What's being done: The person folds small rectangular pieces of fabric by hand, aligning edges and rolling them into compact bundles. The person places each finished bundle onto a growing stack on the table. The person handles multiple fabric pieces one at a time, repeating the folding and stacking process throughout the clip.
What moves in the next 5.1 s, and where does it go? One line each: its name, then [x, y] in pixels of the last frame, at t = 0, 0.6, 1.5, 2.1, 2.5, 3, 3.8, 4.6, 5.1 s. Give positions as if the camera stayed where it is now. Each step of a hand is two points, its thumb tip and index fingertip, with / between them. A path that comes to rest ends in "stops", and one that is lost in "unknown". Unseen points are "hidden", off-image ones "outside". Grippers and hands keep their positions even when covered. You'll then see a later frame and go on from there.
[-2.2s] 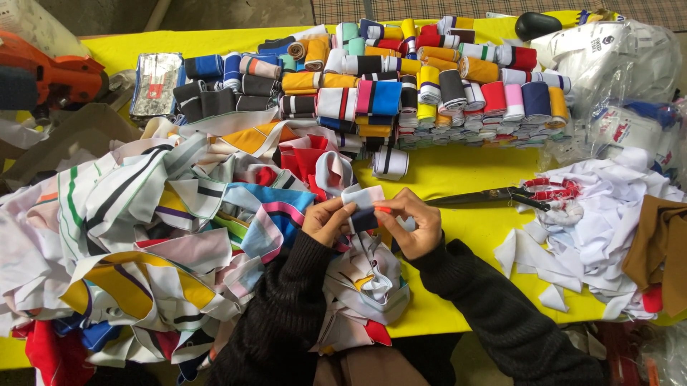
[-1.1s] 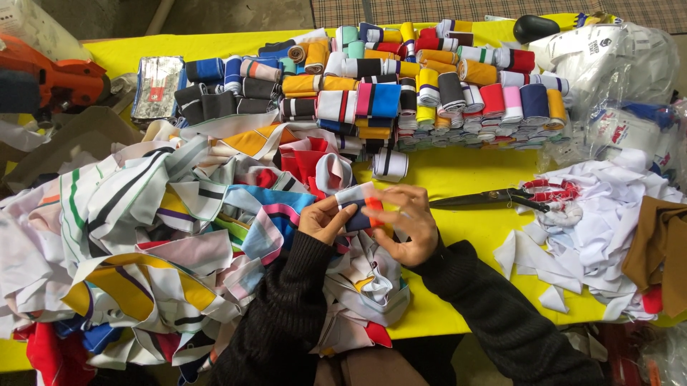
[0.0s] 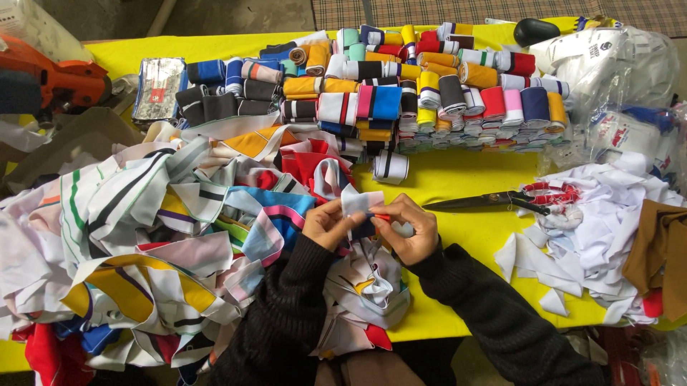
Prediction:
left hand: [364, 213]/[363, 196] [351, 205]/[350, 188] [354, 210]/[354, 198] [360, 214]/[356, 186] [344, 202]/[350, 195] [352, 213]/[341, 182] [352, 215]/[344, 186] [344, 205]/[364, 189] [367, 215]/[370, 187]
right hand: [371, 219]/[368, 209] [350, 246]/[383, 180] [370, 230]/[364, 224] [375, 214]/[374, 201] [375, 217]/[376, 208] [369, 228]/[393, 176] [372, 225]/[363, 223] [371, 230]/[362, 222] [376, 219]/[370, 203]

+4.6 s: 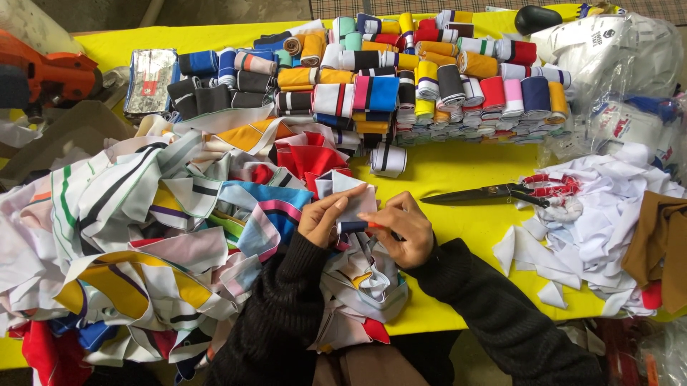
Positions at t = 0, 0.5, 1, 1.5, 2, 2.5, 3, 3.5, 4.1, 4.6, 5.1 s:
navy and orange fabric strip: [356, 223] [361, 214] [358, 210] [354, 220] [364, 210] [355, 206] [356, 207] [354, 212] [355, 224] [351, 207] [348, 207]
left hand: [342, 199]/[362, 183] [365, 209]/[368, 180] [355, 216]/[354, 179] [345, 205]/[353, 175] [367, 219]/[363, 176] [348, 203]/[347, 170] [350, 205]/[346, 172] [351, 211]/[356, 178] [340, 201]/[361, 183] [337, 196]/[342, 163] [349, 202]/[341, 166]
right hand: [369, 224]/[360, 216] [375, 213]/[368, 197] [362, 227]/[359, 203] [365, 225]/[356, 222] [375, 206]/[376, 194] [346, 243]/[380, 175] [373, 216]/[373, 189] [363, 232]/[356, 230] [365, 226]/[362, 217] [351, 232]/[386, 174] [345, 237]/[370, 180]

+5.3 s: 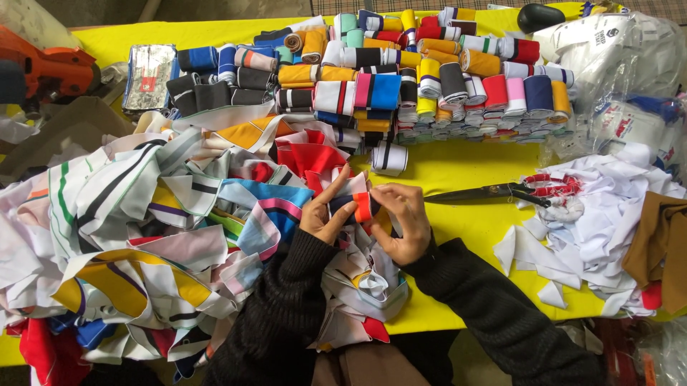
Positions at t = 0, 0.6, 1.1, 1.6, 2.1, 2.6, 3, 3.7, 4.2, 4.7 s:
navy and orange fabric strip: [351, 207] [353, 207] [362, 219] [368, 207] [364, 212] [356, 208] [351, 222] [363, 207] [357, 204] [356, 205]
left hand: [353, 202]/[347, 166] [345, 214]/[345, 173] [343, 210]/[349, 171] [362, 217]/[355, 177] [362, 212]/[355, 178] [354, 206]/[348, 174] [349, 206]/[352, 176] [361, 217]/[358, 177] [353, 206]/[351, 169] [352, 206]/[353, 171]
right hand: [372, 216]/[374, 191] [368, 215]/[359, 215] [381, 218]/[375, 209] [380, 201]/[386, 189] [382, 199]/[384, 219] [368, 218]/[360, 221] [365, 232]/[358, 226] [372, 215]/[360, 194] [350, 233]/[381, 172] [372, 214]/[360, 215]

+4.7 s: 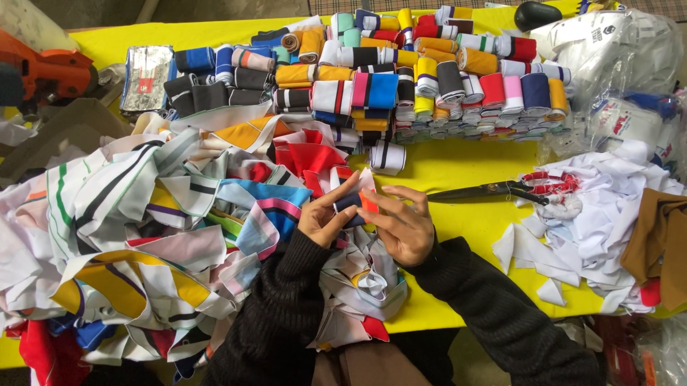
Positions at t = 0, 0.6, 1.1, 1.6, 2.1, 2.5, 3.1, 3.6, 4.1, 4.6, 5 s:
navy and orange fabric strip: [355, 204] [369, 205] [367, 208] [364, 213] [360, 210] [355, 218] [368, 207] [365, 211] [365, 207] [372, 196] [390, 153]
left hand: [352, 205]/[352, 170] [366, 219]/[359, 173] [362, 212]/[356, 178] [373, 210]/[368, 176] [357, 201]/[350, 171] [353, 210]/[355, 179] [369, 216]/[368, 180] [364, 212]/[361, 177] [365, 214]/[361, 178] [356, 201]/[335, 163] [344, 197]/[333, 169]
right hand: [372, 213]/[360, 214] [385, 203]/[381, 192] [380, 201]/[378, 192] [376, 206]/[386, 223] [363, 224]/[368, 205] [366, 221]/[362, 219] [374, 209]/[383, 193] [371, 208]/[378, 194] [381, 198]/[380, 193] [387, 198]/[395, 190] [402, 154]/[418, 155]

